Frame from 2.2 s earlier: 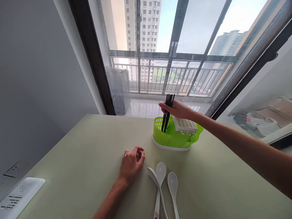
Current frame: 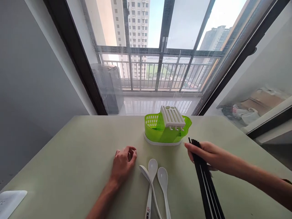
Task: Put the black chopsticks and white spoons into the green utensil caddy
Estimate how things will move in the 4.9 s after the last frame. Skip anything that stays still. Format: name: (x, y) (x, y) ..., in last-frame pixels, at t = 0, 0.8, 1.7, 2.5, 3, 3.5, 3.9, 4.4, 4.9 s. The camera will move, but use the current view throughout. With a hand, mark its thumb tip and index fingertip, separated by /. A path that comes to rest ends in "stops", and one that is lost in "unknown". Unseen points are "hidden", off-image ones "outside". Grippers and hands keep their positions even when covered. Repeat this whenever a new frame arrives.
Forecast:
pair of black chopsticks: (204, 179) (196, 192) (206, 189) (140, 139) (143, 139) (165, 96) (157, 113) stops
left hand: (136, 151)/(136, 152) (137, 151)/(136, 152) (137, 151)/(136, 152) (138, 152)/(140, 150) (141, 154)/(142, 153) (140, 152)/(139, 151) (140, 151)/(139, 155) stops
right hand: (184, 144)/(192, 162) (185, 167)/(188, 166) (198, 174)/(200, 181) (139, 138)/(142, 144) (140, 133)/(145, 139) (176, 64)/(176, 76) (157, 95)/(160, 100) (173, 106)/(176, 110) (192, 182)/(195, 184)

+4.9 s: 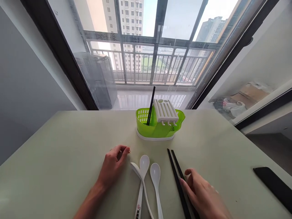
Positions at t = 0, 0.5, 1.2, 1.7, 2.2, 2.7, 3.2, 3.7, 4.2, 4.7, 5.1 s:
pair of black chopsticks: (182, 177) (186, 175) (129, 140) (132, 141) (158, 95) (144, 111) (141, 111) stops
pair of black chopsticks: (178, 183) (178, 183) (178, 183) (178, 183) (178, 183) (178, 183) (178, 183) (176, 172) (140, 134) (130, 137) (132, 129)
left hand: (129, 149)/(130, 153) (129, 149)/(130, 155) (130, 152)/(133, 149) (131, 154)/(134, 151) (131, 152)/(133, 153) (130, 151)/(132, 154) (130, 151)/(132, 154) (130, 150)/(131, 153) (126, 147)/(129, 147) (129, 151)/(130, 150) (130, 152)/(129, 148)
right hand: (183, 176)/(185, 178) (180, 164)/(187, 175) (127, 144)/(131, 151) (132, 134)/(132, 136) (179, 65)/(179, 77) (146, 92)/(148, 96) (177, 164)/(180, 168) (183, 179)/(179, 183) (137, 138)/(148, 148) (125, 142)/(128, 147) (129, 112)/(135, 121)

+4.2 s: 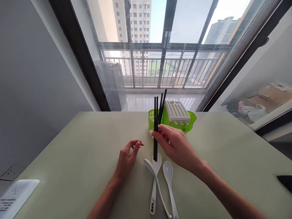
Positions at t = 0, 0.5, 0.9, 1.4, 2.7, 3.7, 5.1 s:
pair of black chopsticks: (156, 129) (143, 134) (147, 126) (161, 104) stops
white spoon: (170, 185) (170, 185) (170, 185) (170, 185) (179, 148) (162, 124) (159, 120)
white spoon: (156, 179) (156, 179) (156, 179) (156, 179) (156, 179) (156, 179) (170, 176)
left hand: (140, 143)/(143, 144) (142, 147)/(143, 146) (143, 148)/(142, 144) (140, 144)/(139, 143) (140, 144)/(141, 145) (140, 144)/(141, 147) (157, 162)/(159, 164)
right hand: (153, 132)/(162, 142) (140, 137)/(143, 142) (147, 108)/(152, 116) (159, 88)/(161, 96) (184, 131)/(189, 137) (167, 124)/(168, 125) (167, 183)/(179, 192)

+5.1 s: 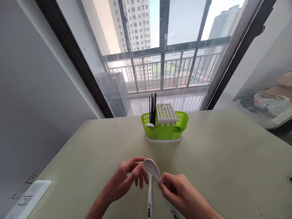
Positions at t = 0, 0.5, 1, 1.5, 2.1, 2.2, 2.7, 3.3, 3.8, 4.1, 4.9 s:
white spoon: (159, 179) (119, 135) (143, 113) (149, 123) stops
white spoon: (150, 189) (150, 189) (150, 189) (150, 189) (149, 180) (149, 183) (127, 158) (136, 110) (139, 118) (189, 106) (189, 106)
left hand: (144, 165)/(150, 167) (103, 124)/(105, 130) (130, 112)/(132, 108) (141, 125)/(144, 121) (155, 167)/(149, 166) (152, 170)/(149, 170) (136, 146)/(132, 129) (136, 109)/(130, 98) (139, 118)/(140, 112) (124, 127)/(127, 125) (128, 140)/(131, 143)
right hand: (157, 185)/(169, 195) (174, 188)/(168, 189) (184, 168)/(176, 173) (182, 169)/(176, 174) (182, 169)/(177, 175) (182, 169)/(177, 175) (182, 171)/(177, 176) (182, 175)/(177, 179) (181, 174)/(177, 178) (183, 171)/(177, 173) (184, 133)/(184, 133)

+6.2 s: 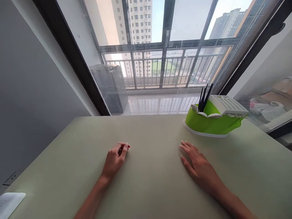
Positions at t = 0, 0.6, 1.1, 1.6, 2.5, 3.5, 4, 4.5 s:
green utensil caddy: (214, 119) (214, 119) (214, 119) (214, 119) (214, 119) (214, 119) (214, 119) (208, 119)
left hand: (129, 145)/(130, 149) (130, 145)/(130, 150) (129, 145)/(130, 151) (129, 146)/(130, 151) (137, 158)/(136, 142) (137, 157)/(136, 142) (136, 155)/(135, 141) (136, 155)/(135, 142)
right hand: (183, 158)/(180, 145) (176, 149)/(173, 138) (176, 149)/(172, 138) (176, 149)/(172, 139) (176, 150)/(172, 140) (176, 150)/(171, 140) (224, 127)/(234, 112) (220, 107)/(224, 102)

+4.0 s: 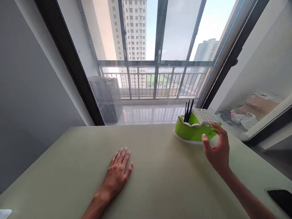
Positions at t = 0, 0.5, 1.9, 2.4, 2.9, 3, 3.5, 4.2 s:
green utensil caddy: (195, 128) (194, 129) (156, 146) (160, 149) stops
pair of black chopsticks: (190, 111) (190, 111) (190, 111) (190, 111) (144, 128) (142, 128) (134, 125) (101, 120)
left hand: (131, 165)/(131, 151) (131, 164)/(131, 152) (130, 164)/(131, 154) (129, 120)/(131, 122) (148, 121)/(145, 121) (146, 119)/(143, 119) (130, 110)/(128, 112) (84, 114)/(85, 115)
right hand: (204, 135)/(210, 123) (202, 119)/(205, 114) (156, 144)/(162, 129) (156, 149)/(160, 131) stops

